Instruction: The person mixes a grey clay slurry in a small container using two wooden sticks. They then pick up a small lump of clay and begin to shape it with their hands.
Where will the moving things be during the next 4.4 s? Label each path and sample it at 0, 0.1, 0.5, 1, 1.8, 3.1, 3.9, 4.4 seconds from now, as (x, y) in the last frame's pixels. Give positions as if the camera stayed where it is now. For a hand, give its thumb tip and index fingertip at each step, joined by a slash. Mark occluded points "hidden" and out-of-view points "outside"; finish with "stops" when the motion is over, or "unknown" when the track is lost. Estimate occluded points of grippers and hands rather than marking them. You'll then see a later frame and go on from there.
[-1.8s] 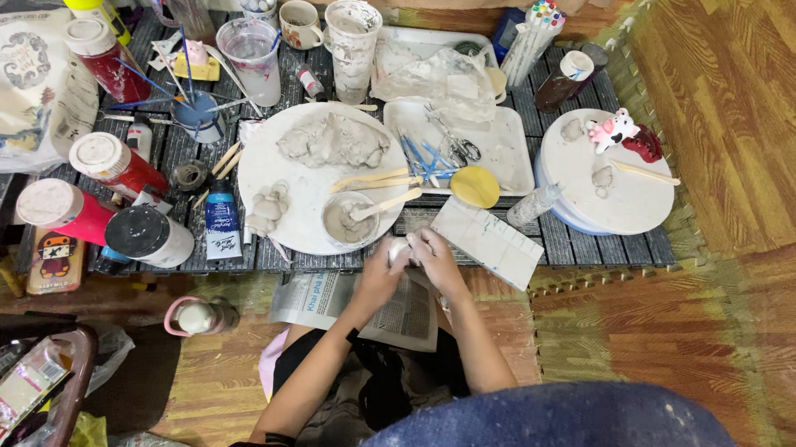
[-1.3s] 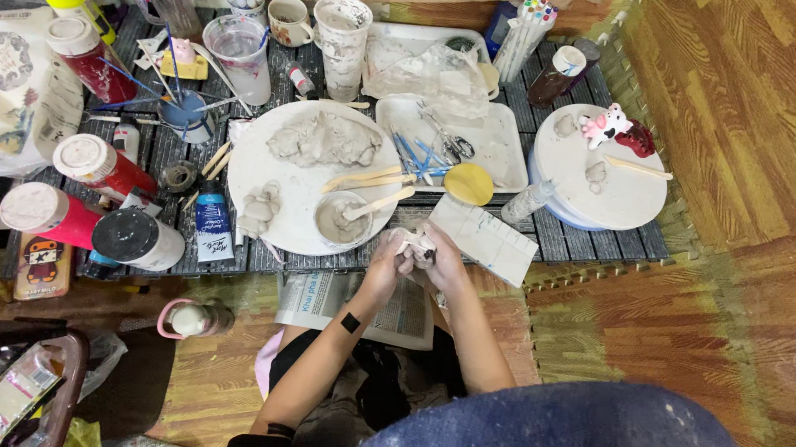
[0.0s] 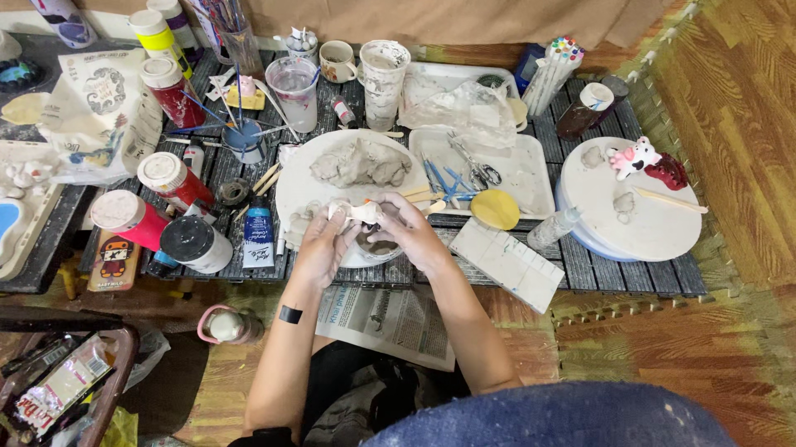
small white flexible mold: (364, 214) (365, 214) (375, 213) (379, 220) (378, 222) (408, 201) (408, 217) (406, 226)
small white cylindrical cast piece: (337, 212) (338, 212) (346, 219) (349, 228) (349, 227) (320, 218) hidden hidden
left hand: (338, 213)/(345, 204) (338, 210)/(345, 202) (359, 219)/(352, 204) (366, 227)/(364, 216) (363, 212)/(359, 211) (330, 202)/(325, 205) (353, 204)/(348, 190) (350, 212)/(343, 196)
right hand: (379, 215)/(373, 201) (377, 216)/(372, 201) (368, 225)/(376, 201) (373, 232)/(375, 209) (375, 233)/(377, 212) (410, 206)/(413, 188) (414, 219)/(412, 202) (407, 227)/(413, 219)

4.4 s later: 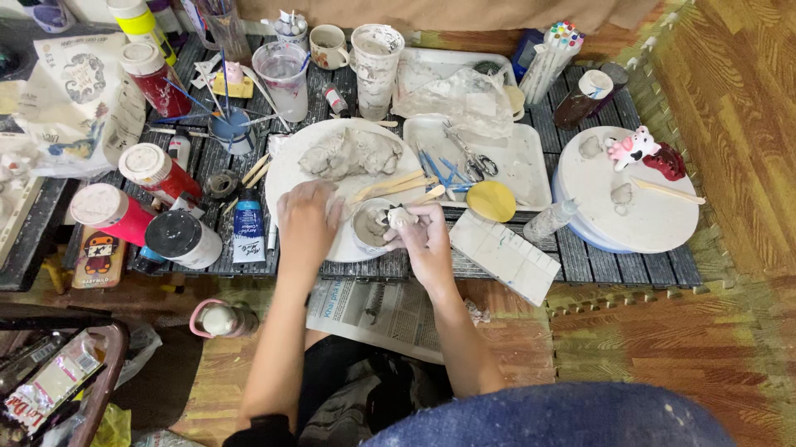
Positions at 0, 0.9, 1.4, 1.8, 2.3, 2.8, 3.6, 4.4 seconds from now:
small white flexible mold: (399, 220) (369, 259) (372, 265) (374, 258) (365, 254) (370, 247) (384, 231) (406, 223)
left hand: (341, 205)/(334, 188) (361, 254)/(363, 247) (385, 271)/(366, 251) (384, 266)/(370, 249) (377, 259)/(366, 238) (376, 252)/(365, 235) (385, 241)/(377, 222) (377, 230)/(370, 214)
right hand: (400, 220)/(406, 212) (380, 252)/(375, 240) (384, 251)/(384, 246) (387, 243)/(379, 239) (380, 248)/(377, 236) (383, 241)/(380, 236) (395, 234)/(395, 231) (421, 220)/(417, 216)

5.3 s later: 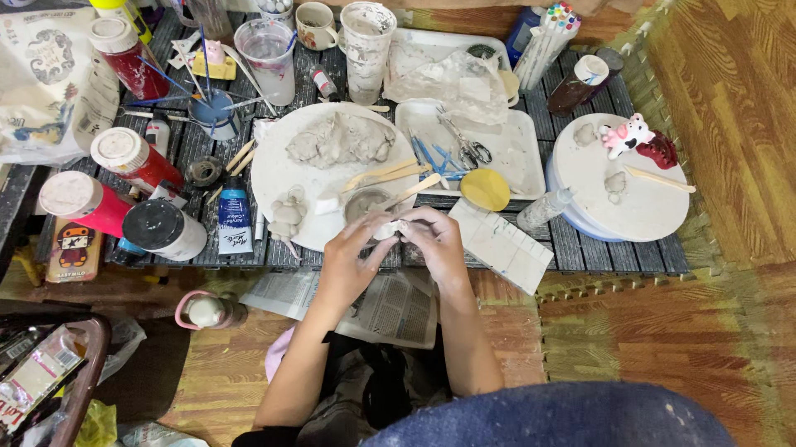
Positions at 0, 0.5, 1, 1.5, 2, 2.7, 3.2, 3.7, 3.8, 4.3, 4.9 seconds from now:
small white flexible mold: (388, 230) (382, 229) (384, 227) (382, 222) (377, 226) (379, 219) (397, 215) (399, 208) (402, 210) (407, 218) (403, 218)
small rounded white figurine: hidden hidden hidden hidden hidden hidden (365, 226) (355, 219) (355, 217) (331, 187) (332, 182)
left hand: (393, 242)/(387, 215) (385, 241)/(385, 216) (382, 243)/(383, 215) (376, 234)/(375, 210) (380, 236)/(370, 215) (379, 230)/(369, 209) (367, 227)/(365, 211) (354, 221)/(353, 204) (353, 221)/(351, 204) (341, 194)/(332, 174) (337, 188)/(330, 172)
right hand: (402, 226)/(400, 221) (400, 223)/(397, 221) (403, 219)/(401, 220) (400, 216)/(400, 210) (389, 227)/(403, 213) (393, 218)/(407, 214) (407, 210)/(416, 209) (411, 202)/(426, 205) (413, 202)/(429, 206) (419, 209)/(433, 214) (414, 211)/(426, 214)

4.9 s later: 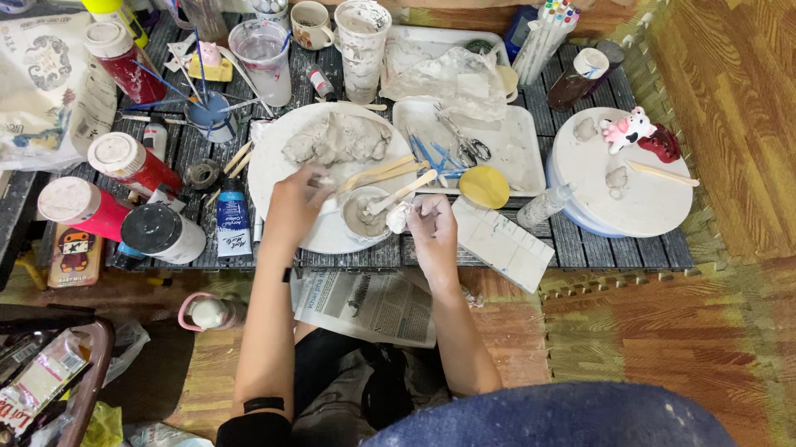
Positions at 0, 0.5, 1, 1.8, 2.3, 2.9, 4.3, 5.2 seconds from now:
left hand: (331, 188)/(324, 172) (381, 224)/(376, 206) (377, 227)/(376, 214) (376, 226)/(377, 219) (379, 225)/(381, 216) (382, 229)/(375, 217) stops
right hand: (409, 210)/(421, 213) (398, 211)/(414, 213) (393, 218)/(406, 221) (393, 222)/(403, 204) (396, 219)/(406, 212) (401, 218)/(412, 214) (398, 226)/(413, 221) (395, 222)/(400, 217)

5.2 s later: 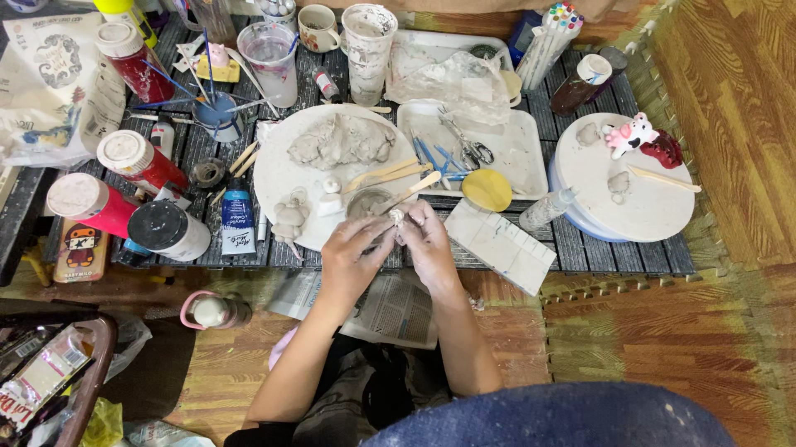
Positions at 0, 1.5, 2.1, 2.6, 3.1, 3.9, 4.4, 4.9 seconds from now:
small white flexible mold: (397, 217) (382, 199) (387, 200) (383, 200) (382, 200) (428, 214) (499, 225) (500, 213)
left hand: (390, 233)/(388, 219) (377, 216)/(372, 204) (376, 214)/(370, 203) (375, 212)/(373, 202) (379, 215)/(369, 209) (374, 220)/(365, 209) (376, 231)/(373, 221) (342, 234)/(342, 223)
right hand: (401, 223)/(406, 218) (384, 202)/(389, 201) (391, 201)/(399, 202) (386, 203)/(397, 204) (384, 206)/(396, 204) (431, 212)/(441, 214) (484, 224)/(500, 222) (490, 212)/(503, 208)

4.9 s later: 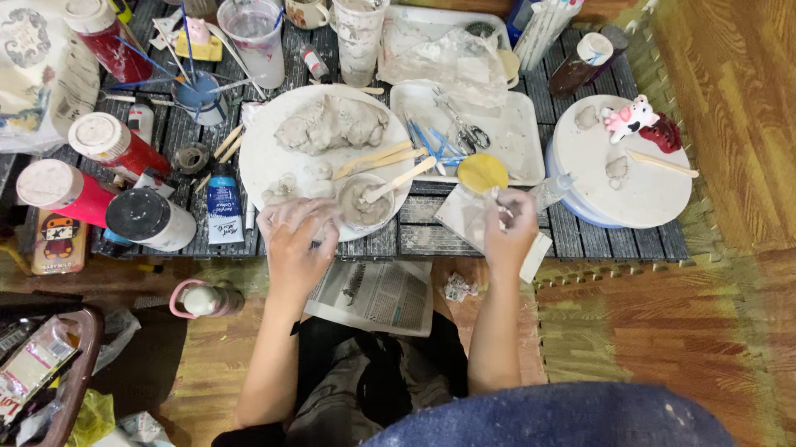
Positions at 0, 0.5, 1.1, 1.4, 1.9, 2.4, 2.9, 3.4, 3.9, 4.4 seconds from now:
small white flexible mold: (498, 202) (423, 191) (423, 191) (423, 191) (423, 191) (423, 191) (423, 191) (423, 191) hidden hidden
small rounded white figurine: (320, 170) (320, 170) (320, 170) (320, 170) (320, 170) (320, 170) (320, 170) (325, 174) (317, 168) (351, 202)
newspaper sheet: (367, 297) (357, 287) (353, 287) (356, 295) (386, 325) stops
left hand: (334, 224)/(334, 214) (314, 215)/(312, 206) (305, 210)/(301, 200) (305, 211)/(303, 200) (335, 213)/(337, 197) (319, 207)/(312, 181) (325, 207)/(307, 172) (331, 189)/(330, 169) (335, 181)/(316, 160) (358, 212)/(347, 187)
right hand: (487, 200)/(500, 196) (347, 305)/(351, 293) (330, 308)/(333, 299) (344, 311)/(348, 311) (411, 364)/(412, 362) (411, 248)/(403, 250) (413, 242)/(404, 239) (408, 246)/(400, 242) (377, 206)/(370, 191) (370, 196)/(364, 189)

